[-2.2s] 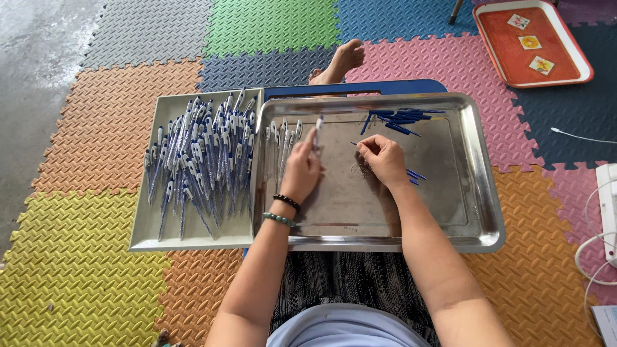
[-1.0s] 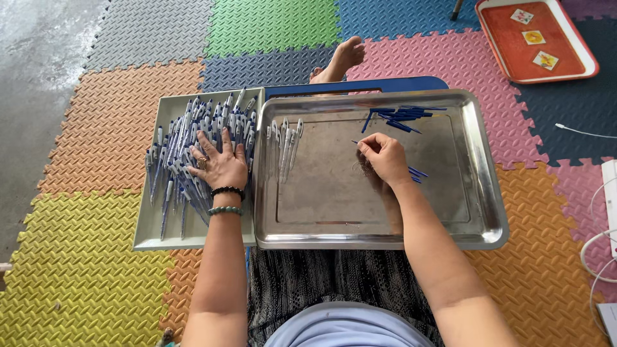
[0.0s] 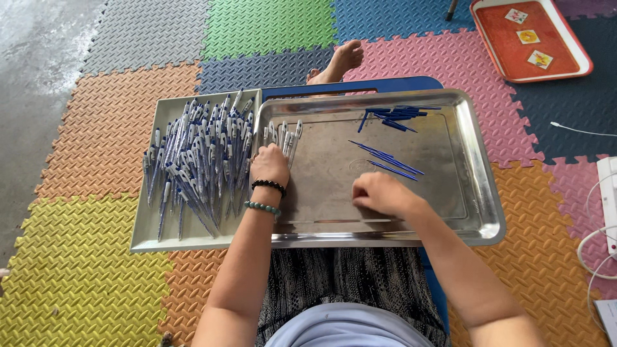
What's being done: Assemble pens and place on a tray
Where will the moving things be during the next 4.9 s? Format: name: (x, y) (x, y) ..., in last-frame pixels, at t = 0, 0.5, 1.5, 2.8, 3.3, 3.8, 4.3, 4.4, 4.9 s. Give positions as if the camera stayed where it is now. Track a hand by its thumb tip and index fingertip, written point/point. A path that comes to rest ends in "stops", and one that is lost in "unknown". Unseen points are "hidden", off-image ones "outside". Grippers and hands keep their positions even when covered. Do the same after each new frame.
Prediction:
clear pen barrel with white clip: (295, 141) (305, 136) (341, 167) (334, 164) (334, 162) (337, 164) (339, 166) (339, 166) (333, 161)
thin blue ink refill: hidden hidden hidden (379, 139) (385, 132) (383, 124) (370, 128) (364, 133) hidden
left hand: (287, 159)/(275, 156) (303, 149)/(303, 141) (339, 174)/(345, 161) (335, 170)/(341, 154) (334, 168)/(340, 155) (335, 171)/(342, 159) (337, 174)/(345, 161) (337, 174)/(344, 160) (332, 168)/(339, 154)
right hand: (356, 203)/(356, 199) (364, 141)/(365, 134) (353, 134)/(358, 132) (373, 141)/(375, 136) (376, 129)/(374, 124) (380, 124)/(378, 121) (363, 133)/(376, 111) (358, 138)/(385, 103) (357, 134)/(356, 127)

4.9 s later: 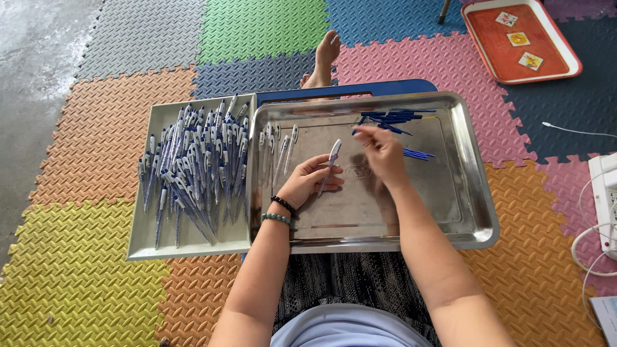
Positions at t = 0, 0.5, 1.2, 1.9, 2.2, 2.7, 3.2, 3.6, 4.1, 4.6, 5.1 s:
right hand: (355, 136)/(353, 129) (364, 134)/(364, 123) (370, 133)/(376, 127) (351, 133)/(356, 128) (347, 136)/(353, 134) (345, 139)/(351, 138) (348, 137)/(349, 139) (348, 139)/(348, 141) (349, 140)/(349, 140) (364, 129)/(364, 131) (385, 145)/(387, 136)

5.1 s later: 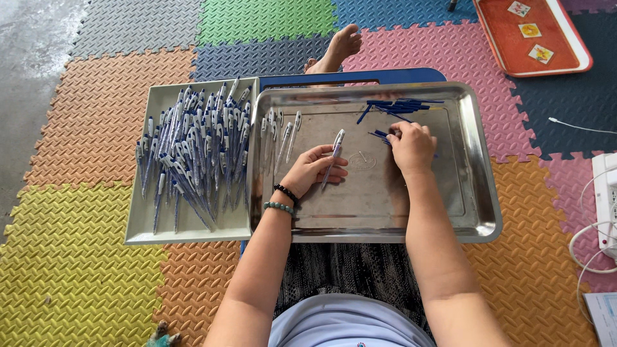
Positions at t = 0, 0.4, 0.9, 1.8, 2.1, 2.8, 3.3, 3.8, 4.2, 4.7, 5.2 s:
clear pen barrel with white clip: (335, 154) (335, 155) (338, 157) (341, 161) (341, 159) (342, 158) (343, 158) (317, 146) (238, 115) hidden hidden
blue pen plunger: (386, 135) (384, 131) (373, 125) (365, 131) (361, 134) (357, 138) (342, 128) (329, 120) hidden hidden hidden
left hand: (334, 159)/(340, 149) (334, 161)/(341, 149) (338, 164)/(342, 150) (341, 168)/(346, 153) (340, 167)/(346, 153) (340, 166)/(345, 153) (341, 167)/(346, 153) (315, 148)/(323, 138) (251, 125)/(246, 108) (236, 134)/(226, 118) (300, 150)/(298, 148)
right hand: (390, 137)/(393, 128) (387, 134)/(388, 131) (370, 127)/(373, 116) (362, 126)/(373, 117) (358, 130)/(365, 123) (355, 132)/(356, 133) (355, 132)/(357, 134) (342, 154)/(342, 149) (314, 176)/(316, 172) (318, 176)/(319, 169) (347, 158)/(350, 154)

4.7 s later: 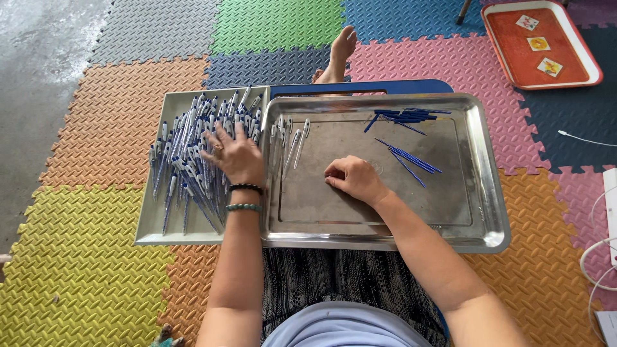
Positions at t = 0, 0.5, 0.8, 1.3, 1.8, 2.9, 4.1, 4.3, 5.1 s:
clear pen barrel with white clip: (302, 142) (310, 141) (341, 152) (351, 163) (351, 161) (345, 156) (347, 155) (346, 155) (352, 161)
thin blue ink refill: hidden hidden hidden hidden hidden (405, 135) (411, 116) (401, 122) (382, 127)
left hand: (247, 140)/(238, 124) (309, 156)/(307, 154) (339, 162)/(341, 153) (350, 176)/(351, 164) (350, 175)/(351, 163) (346, 169)/(346, 156) (346, 169)/(346, 155) (345, 168)/(345, 155) (350, 174)/(351, 161)
right hand: (327, 181)/(327, 175) (355, 164)/(358, 161) (369, 139)/(370, 139) (377, 130)/(376, 130) (367, 135)/(366, 136) (392, 132)/(389, 129) (405, 114)/(401, 109) (390, 119)/(388, 115) (379, 123)/(394, 108)

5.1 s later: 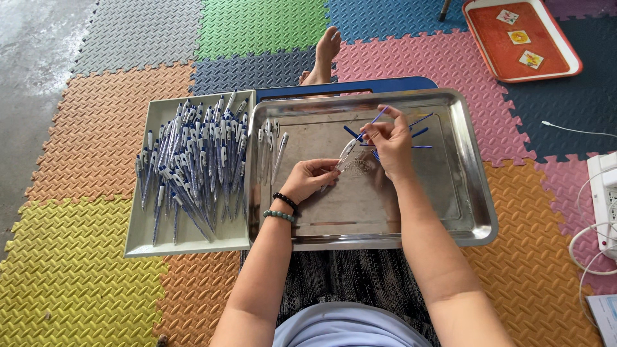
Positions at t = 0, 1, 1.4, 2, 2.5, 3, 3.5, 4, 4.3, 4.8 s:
right hand: (366, 123)/(380, 107) (376, 135)/(376, 129) (373, 134)/(378, 134) (381, 133)/(383, 132) (375, 123)/(375, 123) (367, 127)/(368, 126) (361, 131)/(364, 123) (363, 131)/(361, 125) (359, 134)/(360, 130) (354, 135)/(353, 136)

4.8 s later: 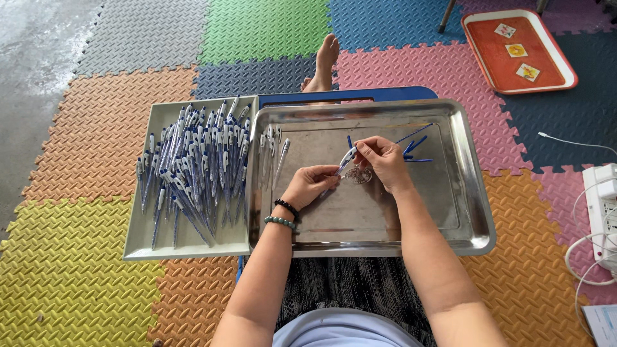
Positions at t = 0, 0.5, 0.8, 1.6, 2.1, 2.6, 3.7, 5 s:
clear pen barrel with white clip: (340, 169) (341, 169) (343, 171) (342, 171) (342, 171) (342, 171) (230, 134) hidden
clear pen barrel with white clip: (281, 159) (281, 159) (281, 159) (281, 159) (281, 159) (281, 159) (281, 159) (311, 155)
left hand: (340, 181)/(340, 168) (340, 183)/(339, 169) (341, 183)/(340, 169) (341, 185)/(339, 171) (341, 184)/(340, 171) (342, 185)/(341, 171) (233, 145)/(231, 137) (310, 162)/(309, 158)
right hand: (355, 142)/(354, 143) (357, 145)/(359, 149) (357, 146)/(363, 152) (356, 146)/(363, 153) (356, 144)/(357, 150) (357, 146)/(362, 153) (374, 132)/(374, 132) (364, 139)/(365, 135)

